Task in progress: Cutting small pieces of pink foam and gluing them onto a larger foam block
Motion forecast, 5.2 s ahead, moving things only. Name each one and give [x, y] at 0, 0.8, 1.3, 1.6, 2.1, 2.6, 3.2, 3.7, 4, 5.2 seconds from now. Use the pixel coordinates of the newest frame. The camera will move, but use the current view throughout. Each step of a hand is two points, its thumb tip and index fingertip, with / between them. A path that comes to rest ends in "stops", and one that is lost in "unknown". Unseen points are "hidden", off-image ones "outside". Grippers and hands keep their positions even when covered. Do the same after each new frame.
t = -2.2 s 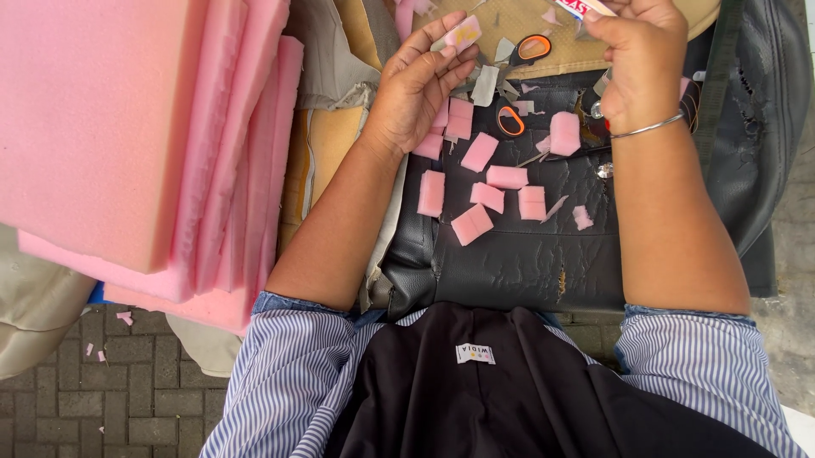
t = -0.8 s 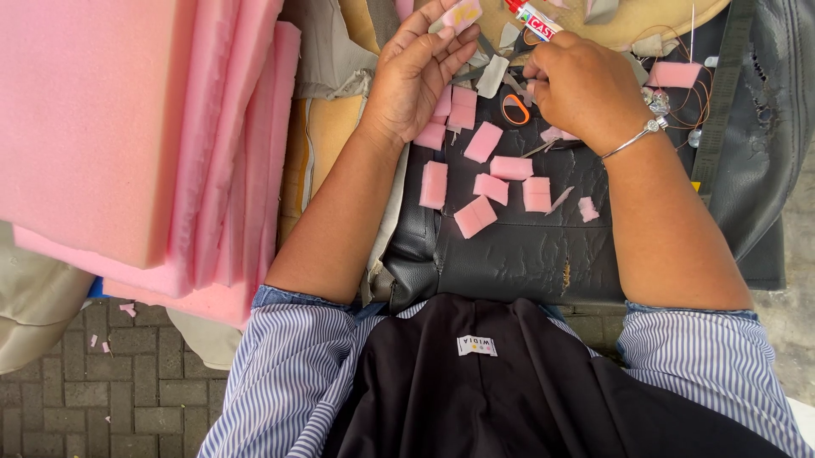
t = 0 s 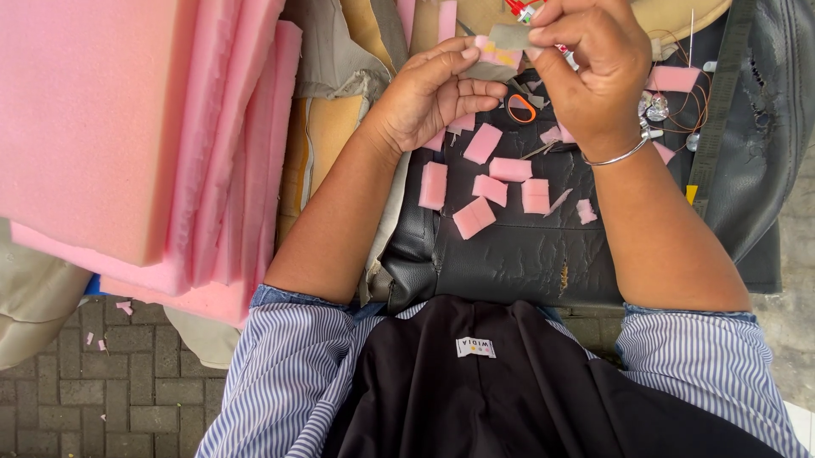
small pink foam block: [498, 53] [483, 61] [489, 53] [492, 57] [495, 55] [464, 32] [450, 13] outside [452, 10] [461, 26]
orange and black scissors: [517, 84] [517, 84] [517, 84] [517, 84] [510, 76] [505, 71] [509, 55] [517, 63] [545, 12] [498, 41]
small gray fabric patch: [512, 37] [484, 58] [489, 49] [491, 55] [503, 61] [476, 20] [462, 2] outside outside [469, 17]
left hand: [476, 52]/[492, 46] [464, 37]/[497, 51] [483, 64]/[492, 16] [485, 61]/[493, 37] [495, 82]/[502, 23] [461, 30]/[463, 24] [442, 18]/outside outside [441, 12]/outside [452, 26]/[458, 2]
right hand: [533, 33]/[540, 38] [524, 41]/[503, 60] [504, 58]/[507, 12] [506, 48]/[500, 31] [524, 49]/[499, 37] [526, 91]/[533, 66] [531, 93]/[524, 28] [527, 75]/[508, 56] [545, 49]/[533, 26] [509, 81]/[505, 53]

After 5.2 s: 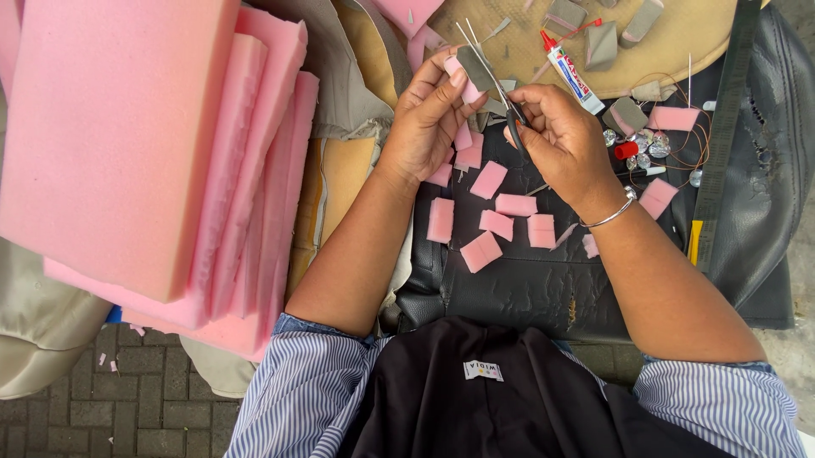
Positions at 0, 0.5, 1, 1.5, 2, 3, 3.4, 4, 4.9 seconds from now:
small pink foam block: [467, 75] [475, 82] [472, 85] [472, 88] [479, 79] [435, 70] [422, 64] [433, 75] [471, 87]
orange and black scissors: [502, 95] [505, 92] [519, 91] [522, 93] [534, 80] [524, 101] [519, 96] stops
small gray fabric patch: [475, 69] [486, 77] [482, 86] [482, 91] hidden hidden hidden hidden hidden
long pink foam strip: [462, 135] [462, 135] [462, 135] [462, 135] [462, 135] [462, 135] [462, 135] [462, 135] [521, 79]
left hand: [460, 76]/[464, 54] [470, 84]/[475, 58] [468, 87]/[477, 49] [469, 91]/[475, 61] [485, 94]/[472, 45] [435, 70]/[432, 58] [426, 65]/[415, 43] [414, 59]/[423, 52] [462, 82]/[459, 43]
right hand: [514, 124]/[509, 99] [512, 122]/[510, 97] [534, 118]/[529, 92] [534, 119]/[526, 95] [539, 110]/[538, 79] [558, 115]/[544, 91] [513, 100]/[515, 97] [580, 64]/[581, 73] [555, 92]/[545, 93]

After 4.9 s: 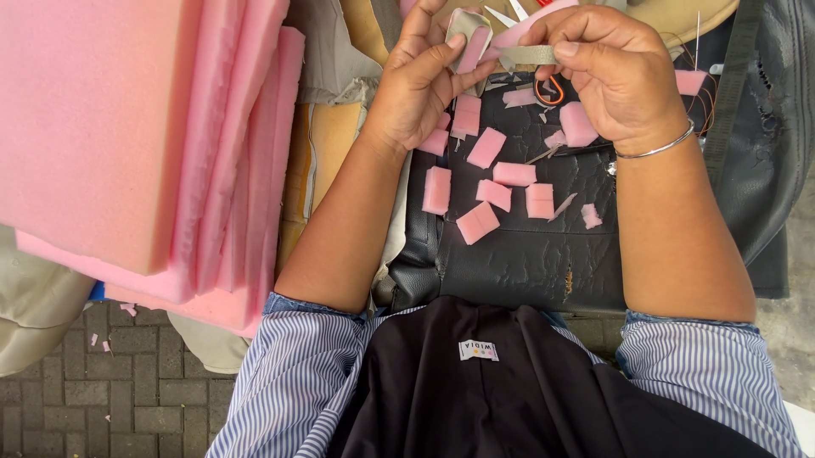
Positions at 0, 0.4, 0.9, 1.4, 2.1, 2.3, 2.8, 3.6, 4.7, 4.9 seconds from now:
small pink foam block: [470, 45] [466, 46] [473, 41] [484, 30] [478, 34] [474, 34] [461, 26] [470, 35] [467, 29] [458, 21]
gray fabric strip: [528, 55] [538, 56] [507, 19] [491, 43] [481, 45] [481, 51] [461, 53] [461, 53] [461, 51] [462, 44]
long pink foam strip: [528, 25] [514, 36] [496, 87] stops
left hand: [461, 39]/outside [460, 36]/[464, 6] [461, 36]/[465, 7] [462, 36]/[463, 6] [479, 44]/[467, 15] [474, 38]/[466, 8] [461, 34]/[452, 10] [468, 38]/[466, 5] [460, 34]/outside [450, 25]/outside
right hand: [560, 50]/[549, 52] [588, 50]/[565, 49] [524, 47]/[527, 42] [506, 53]/[501, 67] [502, 60]/[497, 75] [519, 47]/[505, 61] [569, 78]/[585, 49] [540, 76]/[535, 43] [529, 69]/[538, 34] [532, 55]/[541, 22]

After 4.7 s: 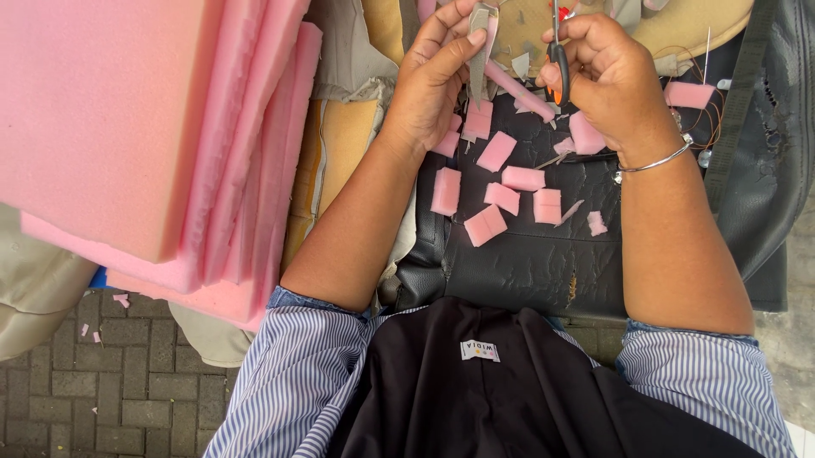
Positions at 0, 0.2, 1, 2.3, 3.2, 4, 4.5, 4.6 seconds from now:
small pink foam block: [485, 32] [477, 23] [461, 8] [481, 44] [488, 44] [495, 56] [507, 60] [505, 60]
glue tube with red nozzle: [565, 15] [565, 15] [565, 15] [577, 28] [556, 52] [566, 49] [591, 34] [588, 37]
orange and black scissors: [556, 46] [563, 38] [505, 59] [526, 91] stops
gray fabric strip: [478, 53] [480, 46] [472, 15] [489, 52] [495, 56] [517, 51] [533, 49] [530, 50]
left hand: [478, 36]/[478, 0] [469, 27]/outside [456, 22]/[441, 6] [488, 33]/[493, 24] [494, 44]/[504, 16] [490, 41]/[501, 24] [497, 46]/[519, 22] [497, 45]/[523, 17]
right hand: [544, 74]/[554, 40] [547, 60]/[558, 29] [502, 84]/[496, 63] [582, 59]/[592, 26] [516, 71]/[546, 38] [529, 64]/[542, 35] [544, 55]/[561, 43] [542, 57]/[557, 44]

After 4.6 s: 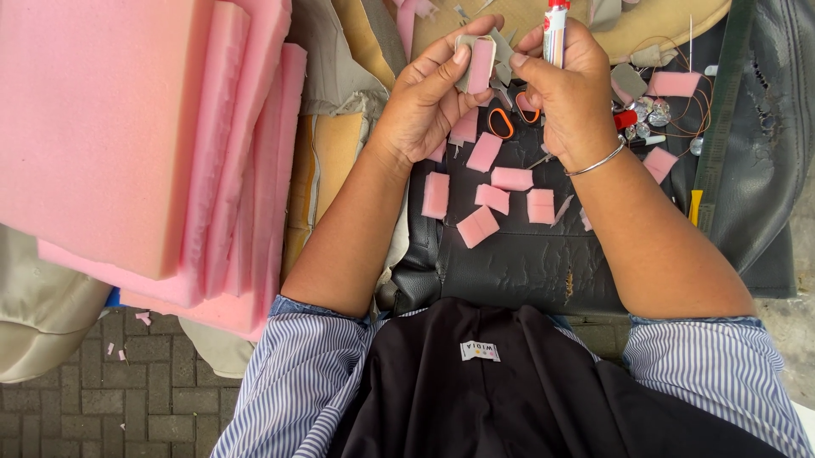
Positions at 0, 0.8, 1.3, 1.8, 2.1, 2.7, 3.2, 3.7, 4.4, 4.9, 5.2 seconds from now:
small pink foam block: [478, 65] [457, 54] [456, 51] [454, 51] [462, 56] [460, 55] [461, 57] [453, 50] [460, 55] [450, 48] [461, 54]
glue tube with red nozzle: [555, 37] [504, 58] [490, 85] [492, 83] [505, 60] [498, 74] [495, 57] [485, 75] [500, 54] [487, 71] [528, 47]
left hand: [467, 52]/[492, 22] [452, 38]/[463, 15] [446, 35]/[459, 16] [445, 37]/[460, 16] [455, 42]/[469, 22] [452, 38]/[467, 21] [452, 39]/[466, 22] [442, 34]/[456, 15] [454, 40]/[469, 20] [441, 34]/[455, 15] [453, 39]/[464, 21]
right hand: [516, 59]/[529, 45] [509, 67]/[508, 42] [501, 90]/[493, 69] [503, 89]/[497, 66] [517, 75]/[513, 48] [513, 85]/[504, 60] [511, 55]/[498, 57] [501, 64]/[488, 71] [532, 74]/[507, 51] [504, 69]/[496, 70] [526, 61]/[531, 30]

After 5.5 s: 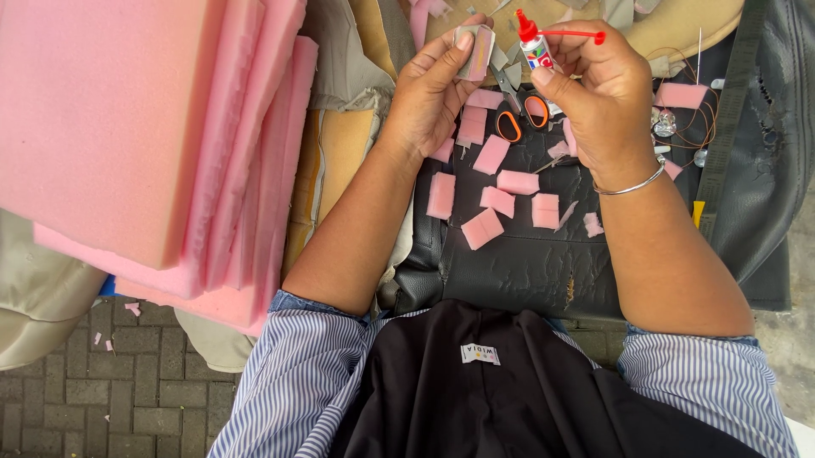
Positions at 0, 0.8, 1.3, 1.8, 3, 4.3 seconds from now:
small pink foam block: [476, 53] [466, 46] [472, 51] [482, 57] [490, 61] [501, 59]
glue tube with red nozzle: [539, 56] [510, 91] [557, 56] [558, 58] [553, 28] [553, 28]
left hand: [468, 40]/[481, 20] [458, 34]/[471, 12] [464, 37]/[475, 17] [474, 47]/[489, 20] [484, 55]/[485, 32] [490, 62]/[489, 30]
right hand: [532, 70]/[543, 34] [519, 103]/[512, 79] [557, 62]/[565, 33] [566, 43]/[578, 18] [528, 62]/[513, 48] [534, 54]/[520, 30]

